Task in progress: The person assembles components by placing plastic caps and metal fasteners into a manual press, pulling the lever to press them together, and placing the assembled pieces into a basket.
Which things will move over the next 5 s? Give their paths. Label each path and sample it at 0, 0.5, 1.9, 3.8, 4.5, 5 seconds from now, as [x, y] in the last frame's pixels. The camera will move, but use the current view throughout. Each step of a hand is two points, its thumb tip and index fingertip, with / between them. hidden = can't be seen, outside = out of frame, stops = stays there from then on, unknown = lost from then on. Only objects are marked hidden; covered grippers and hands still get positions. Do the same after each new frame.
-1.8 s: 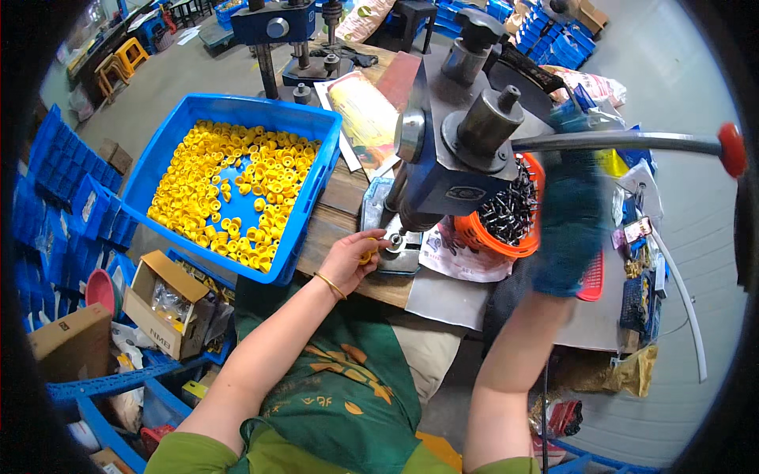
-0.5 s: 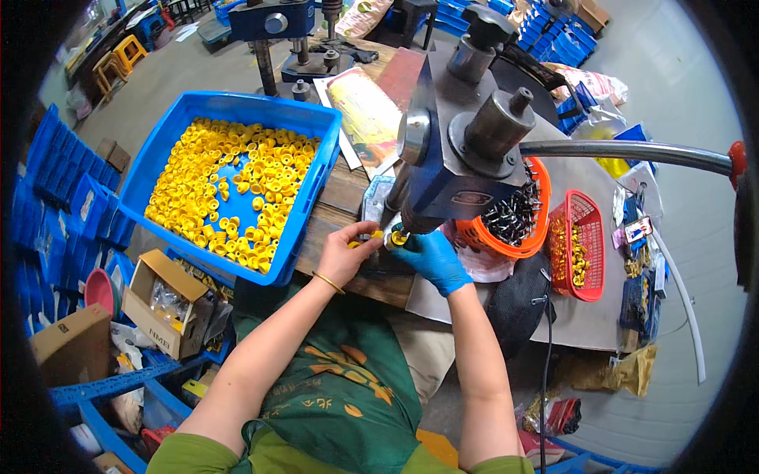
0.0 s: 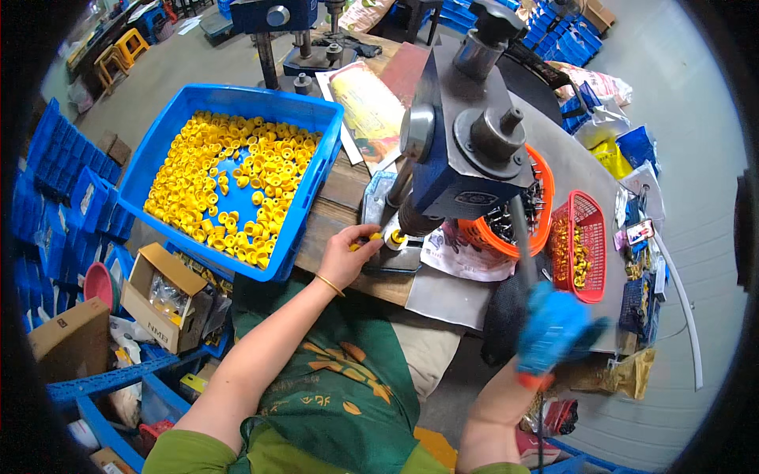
metal press lever with red knob: [529, 278] [646, 153] [646, 153] [641, 218] [646, 153] [646, 153]
yellow cap and metal fastener assembly: hidden hidden [396, 239] [396, 239] [435, 236] [400, 235]
yellow plastic cap: hidden hidden [363, 245] hidden [397, 239] hidden
left hand: [380, 245]/[378, 233] [379, 237]/[376, 227] [364, 232]/[372, 227] [374, 237]/[379, 231] [399, 243]/[395, 233] [371, 243]/[370, 231]
right hand: [578, 267]/[604, 274] [444, 232]/[448, 227] [486, 208]/[492, 205] [594, 235]/[619, 248] [430, 238]/[439, 224] [399, 245]/[405, 233]

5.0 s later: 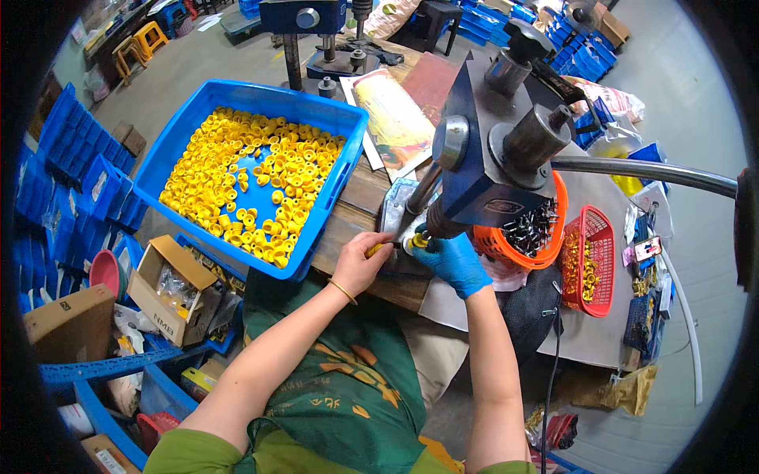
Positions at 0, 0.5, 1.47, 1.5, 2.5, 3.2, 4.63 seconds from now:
metal press lever with red knob: [655, 169] [645, 162] [639, 254] [620, 269] [652, 173] stops
yellow cap and metal fastener assembly: [420, 241] [416, 242] [416, 242] [416, 242] [443, 244] hidden hidden
handful of yellow plastic caps: [374, 250] [370, 249] hidden hidden [389, 242] hidden hidden
left hand: [389, 248]/[389, 236] [385, 247]/[391, 238] [404, 254]/[419, 235] [402, 254]/[416, 235] [408, 242]/[407, 234] [375, 248]/[379, 233] [378, 250]/[384, 243]
right hand: [416, 250]/[422, 239] [636, 191]/[627, 158] [663, 259]/[654, 291] [637, 263]/[628, 290] [452, 249]/[459, 238] [511, 214]/[518, 207] [568, 208]/[573, 183]

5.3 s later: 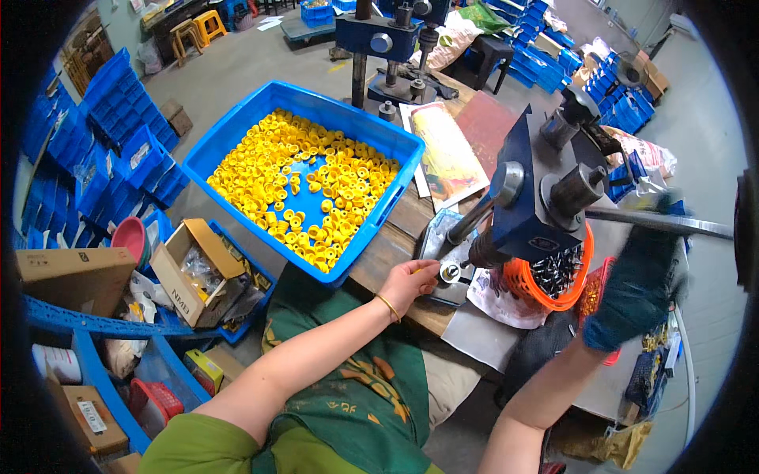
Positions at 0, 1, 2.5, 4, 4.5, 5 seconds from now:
yellow cap and metal fastener assembly: [451, 271] [467, 275] [454, 272] hidden hidden hidden
left hand: [437, 267]/[440, 264] [422, 270]/[428, 259] [434, 270]/[434, 262] [438, 278]/[438, 261] [429, 277]/[427, 263] [428, 278]/[426, 265]
right hand: [629, 269]/[633, 252] [460, 285]/[472, 276] [489, 275]/[492, 273] [551, 267]/[558, 265] [468, 274]/[470, 266] [507, 267]/[513, 255]

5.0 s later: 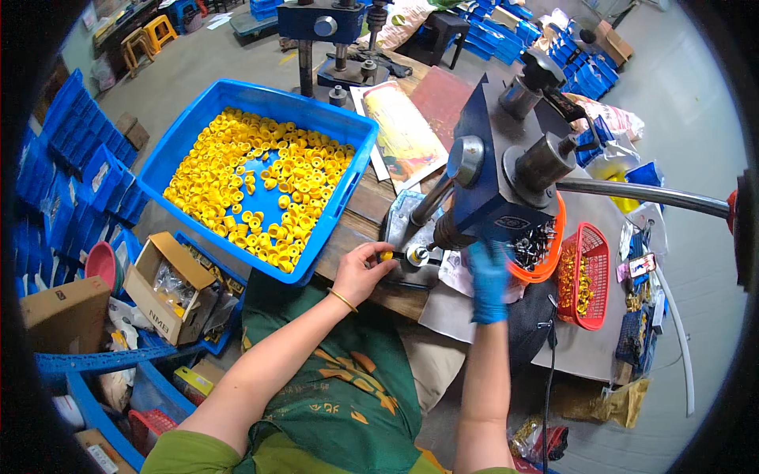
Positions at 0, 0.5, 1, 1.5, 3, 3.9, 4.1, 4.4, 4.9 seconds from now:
metal press lever with red knob: [655, 193] [532, 293] [647, 190] [647, 190] [650, 184] [650, 191] stops
yellow cap and metal fastener assembly: [420, 254] [420, 254] [418, 254] [446, 261] [421, 252] hidden hidden hidden hidden
yellow plastic cap: [387, 255] [384, 254] [392, 252] [417, 256] hidden hidden hidden hidden hidden
handful of yellow plastic caps: hidden hidden hidden hidden hidden [308, 180] [313, 186] [284, 178] [280, 192]
left hand: [392, 263]/[388, 249] [394, 262]/[392, 248] [398, 256]/[395, 245] [416, 265]/[416, 250] [403, 273]/[407, 263] [323, 202]/[322, 187] [318, 196]/[311, 195] [282, 154]/[293, 165] [286, 171]/[289, 165]
right hand: [472, 243]/[478, 229] [606, 352]/[551, 366] [419, 262]/[425, 258] [436, 263]/[450, 255] [668, 286]/[660, 225] [584, 269]/[592, 266] [537, 233]/[540, 224] [540, 218]/[543, 218] [455, 248]/[455, 242]

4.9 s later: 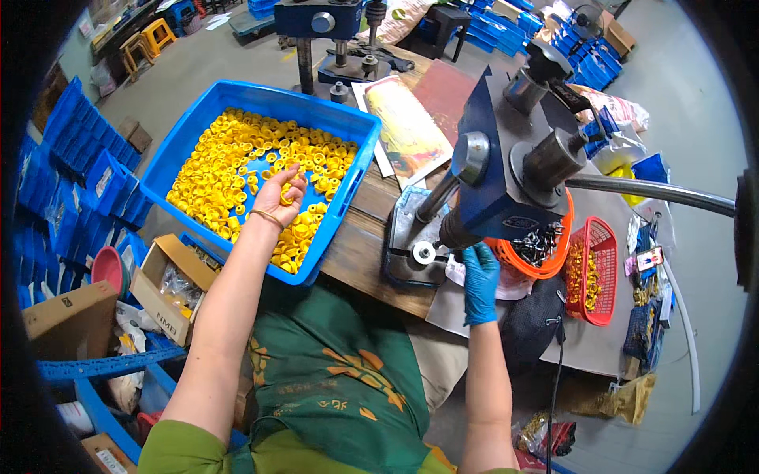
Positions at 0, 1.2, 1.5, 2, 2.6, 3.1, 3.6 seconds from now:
metal press lever with red knob: [659, 191] [659, 191] [659, 191] [659, 191] [638, 261] [661, 189] [661, 189]
yellow cap and metal fastener assembly: hidden [426, 255] [418, 252] [423, 252] [423, 252] [421, 249] [441, 248]
handful of yellow plastic caps: [288, 191] [387, 251] [374, 265] [374, 281] [384, 271] [375, 276] [394, 246]
left hand: [294, 170]/[297, 164] [402, 244]/[402, 244] [383, 240]/[390, 240] [384, 250]/[389, 251] [392, 247]/[398, 248] [392, 241]/[393, 242] [412, 250]/[408, 240]
right hand: [465, 247]/[466, 241] [438, 251]/[441, 249] [426, 254]/[432, 247] [577, 213]/[579, 174] [676, 293]/[645, 294] [418, 260]/[428, 240] [431, 250]/[443, 232]

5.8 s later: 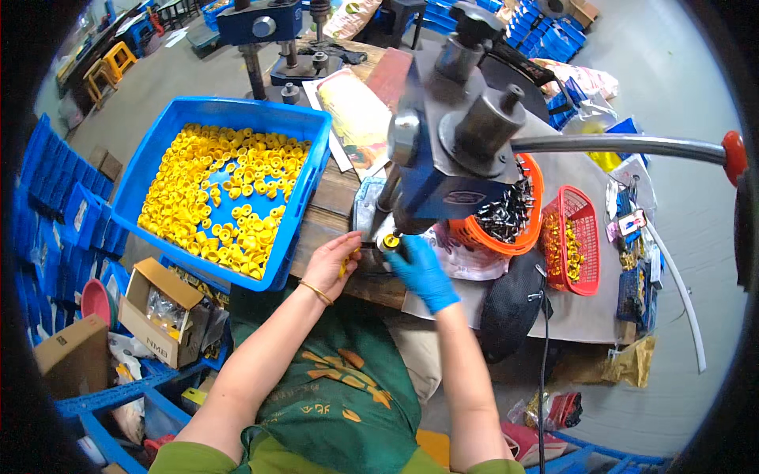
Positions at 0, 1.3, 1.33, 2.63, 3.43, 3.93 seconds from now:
handful of yellow plastic caps: [346, 263] [369, 238] [367, 239] hidden hidden hidden
black metal fastener: hidden [504, 202] [504, 202] [419, 254] [398, 237] [387, 239]
yellow plastic cap: hidden [377, 214] [377, 214] [376, 215] [387, 242] hidden
left hand: [356, 241]/[361, 234] [383, 238]/[379, 229] [382, 238]/[379, 229] [383, 235]/[383, 224] [384, 238]/[380, 220] [345, 236]/[349, 227]
right hand: [390, 253]/[396, 242] [503, 209]/[503, 199] [503, 210]/[504, 200] [428, 263]/[428, 250] [403, 241]/[403, 232] [390, 242]/[394, 230]

